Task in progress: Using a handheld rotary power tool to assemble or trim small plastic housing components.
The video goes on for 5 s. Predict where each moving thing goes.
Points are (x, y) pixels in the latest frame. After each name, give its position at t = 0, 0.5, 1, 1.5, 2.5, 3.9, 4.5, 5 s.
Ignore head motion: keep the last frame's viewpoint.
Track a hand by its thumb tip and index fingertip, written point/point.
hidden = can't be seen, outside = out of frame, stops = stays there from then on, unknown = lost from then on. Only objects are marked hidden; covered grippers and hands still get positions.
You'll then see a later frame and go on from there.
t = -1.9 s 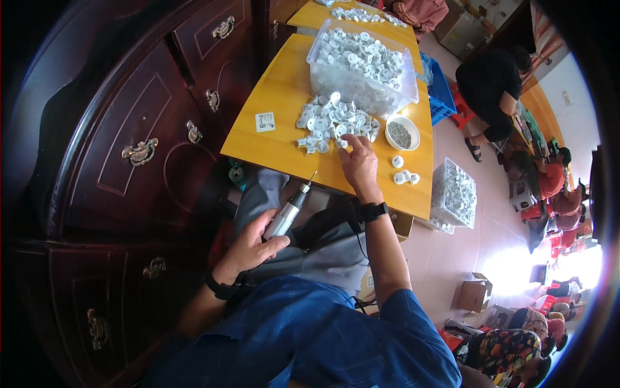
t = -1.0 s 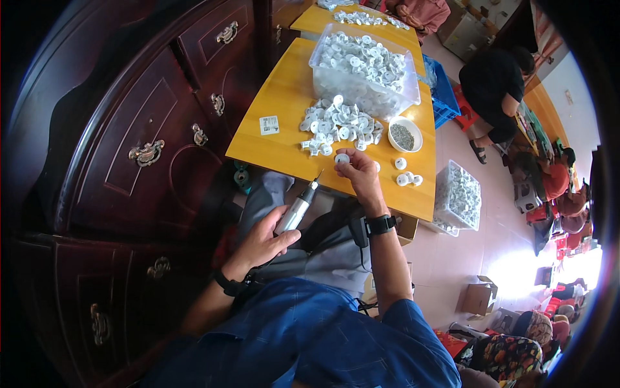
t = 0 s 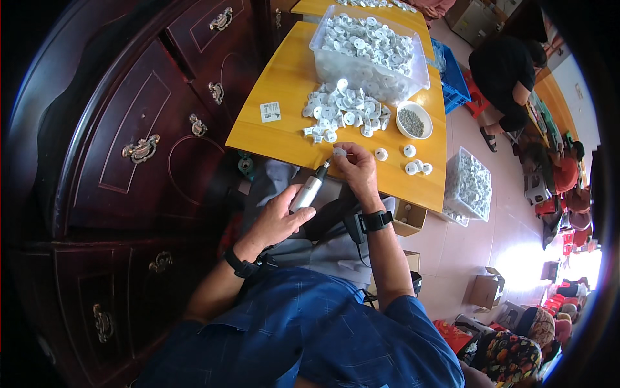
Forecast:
right hand: (336, 153)/(336, 147) (335, 157)/(334, 150) (334, 157)/(335, 149) (336, 155)/(335, 149) (408, 120)/(410, 117) (340, 149)/(338, 147) (341, 151)/(340, 148) (342, 156)/(339, 151)

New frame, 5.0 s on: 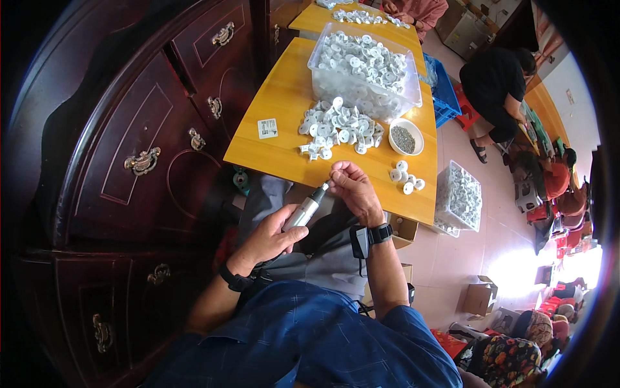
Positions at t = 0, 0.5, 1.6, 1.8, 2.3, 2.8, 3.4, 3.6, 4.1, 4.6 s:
small white round plastic housing: hidden (362, 145) (358, 160) (354, 166) (342, 171) (339, 173) (338, 173) (339, 174) (339, 176) (392, 176)
right hand: (337, 172)/(334, 168) (361, 149)/(364, 139) (356, 159)/(356, 151) (350, 163)/(351, 157) (337, 170)/(334, 165) (335, 174)/(333, 168) (333, 175)/(332, 169) (333, 176)/(332, 170) (334, 177)/(332, 171) (351, 173)/(350, 171)

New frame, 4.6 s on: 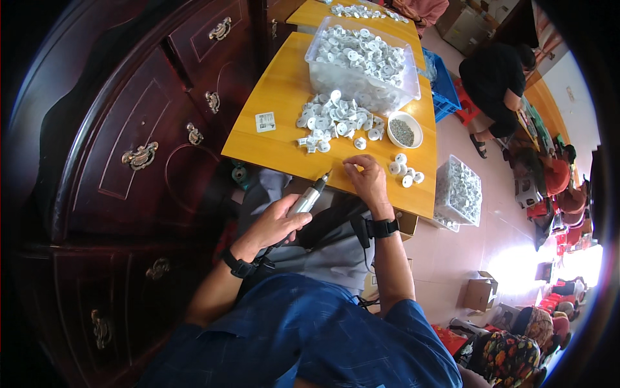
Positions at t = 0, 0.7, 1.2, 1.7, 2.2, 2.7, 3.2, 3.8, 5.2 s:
small white round plastic housing: (360, 144) (360, 144) (360, 144) (360, 144) (360, 144) (360, 144) (360, 144) (360, 144) (352, 153)
right hand: (349, 167)/(348, 164) (396, 133)/(397, 132) (400, 127)/(401, 127) (360, 145)/(361, 142) (333, 161)/(329, 160) (336, 156)/(330, 159) (334, 160)/(333, 157) (334, 161)/(332, 156) (351, 152)/(350, 146)

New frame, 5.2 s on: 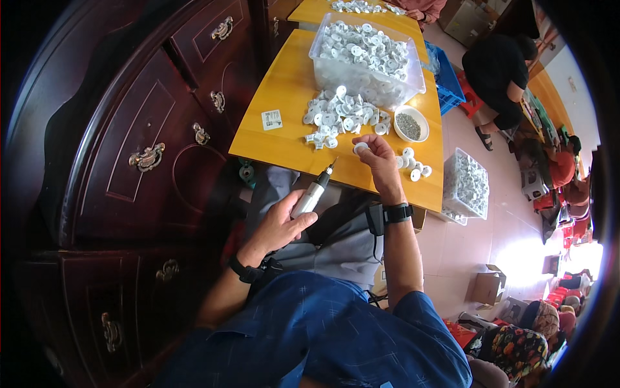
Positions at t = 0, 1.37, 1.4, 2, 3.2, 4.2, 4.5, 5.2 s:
silver handheld rotary power tool: (309, 198) (312, 197) (312, 197) (312, 197) (312, 197) (313, 201) (310, 196) (280, 130)
small white round plastic housing: (360, 148) (345, 159) (345, 158) (344, 159) (343, 160) (343, 165) (342, 163) hidden
left hand: (318, 215)/(313, 198) (321, 211)/(316, 195) (321, 211)/(316, 196) (321, 211)/(315, 196) (321, 212)/(315, 196) (318, 213)/(317, 204) (313, 208)/(314, 199) (282, 147)/(275, 125)
right hand: (360, 147)/(359, 141) (342, 160)/(339, 152) (342, 160)/(339, 153) (341, 162)/(339, 153) (340, 163)/(339, 153) (339, 168)/(338, 158) (338, 163)/(336, 154) (432, 151)/(437, 136)

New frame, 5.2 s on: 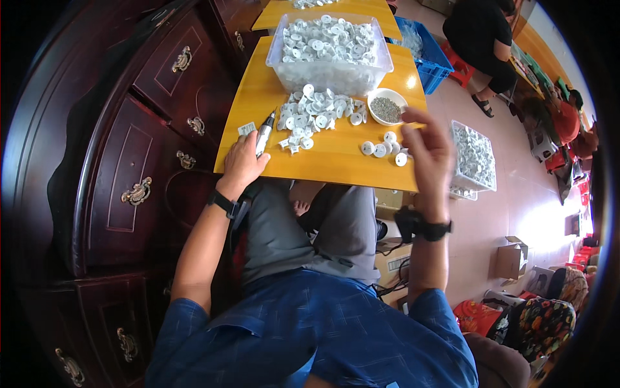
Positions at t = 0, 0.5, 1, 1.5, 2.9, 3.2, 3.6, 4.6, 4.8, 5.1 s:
silver handheld rotary power tool: (262, 139) (263, 138) (252, 142) (252, 142) (252, 142) (252, 142) (252, 142) (265, 144) (255, 155) (247, 201)
left hand: (267, 155)/(256, 135) (258, 156)/(247, 133) (131, 278)/(91, 168) (70, 242)/(41, 141) (60, 252)/(19, 177) (71, 264)/(29, 194) unknown
right hand: (406, 130)/(408, 112) (559, 300)/(566, 271) unknown

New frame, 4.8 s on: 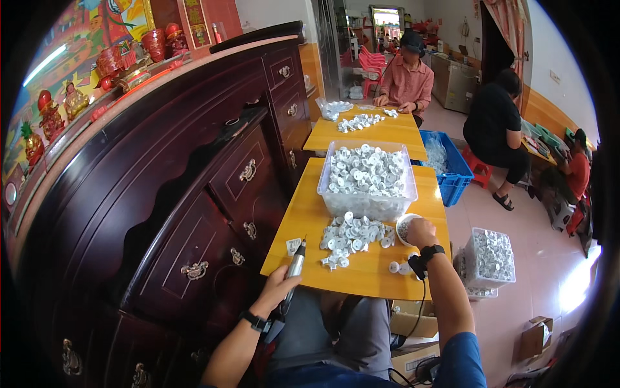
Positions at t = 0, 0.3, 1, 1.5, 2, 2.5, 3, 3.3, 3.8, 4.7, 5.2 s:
silver handheld rotary power tool: (294, 267) (283, 303) (286, 325) (292, 332) (300, 338) (297, 339) (297, 338) (295, 341) (286, 345) (286, 334) (299, 332)
small white round plastic housing: hidden hidden hidden hidden hidden hidden hidden hidden hidden (337, 266) (346, 275)
left hand: (299, 278)/(297, 277) (289, 314)/(288, 309) (285, 335)/(288, 334) (297, 346)/(296, 338) (304, 352)/(306, 336) (300, 353)/(304, 335) (299, 352)/(305, 338) (297, 353)/(296, 332) (290, 354)/(292, 333) (291, 345)/(290, 329) (304, 345)/(303, 329)
right hand: (409, 232)/(413, 230) (409, 230)/(411, 228) (408, 229)/(407, 226) (330, 280)/(329, 280) (327, 295)/(327, 295) (322, 298)/(321, 296) (321, 301)/(319, 297) (321, 305)/(319, 301) (309, 307)/(306, 294) (335, 271)/(339, 262) (343, 277)/(342, 269)

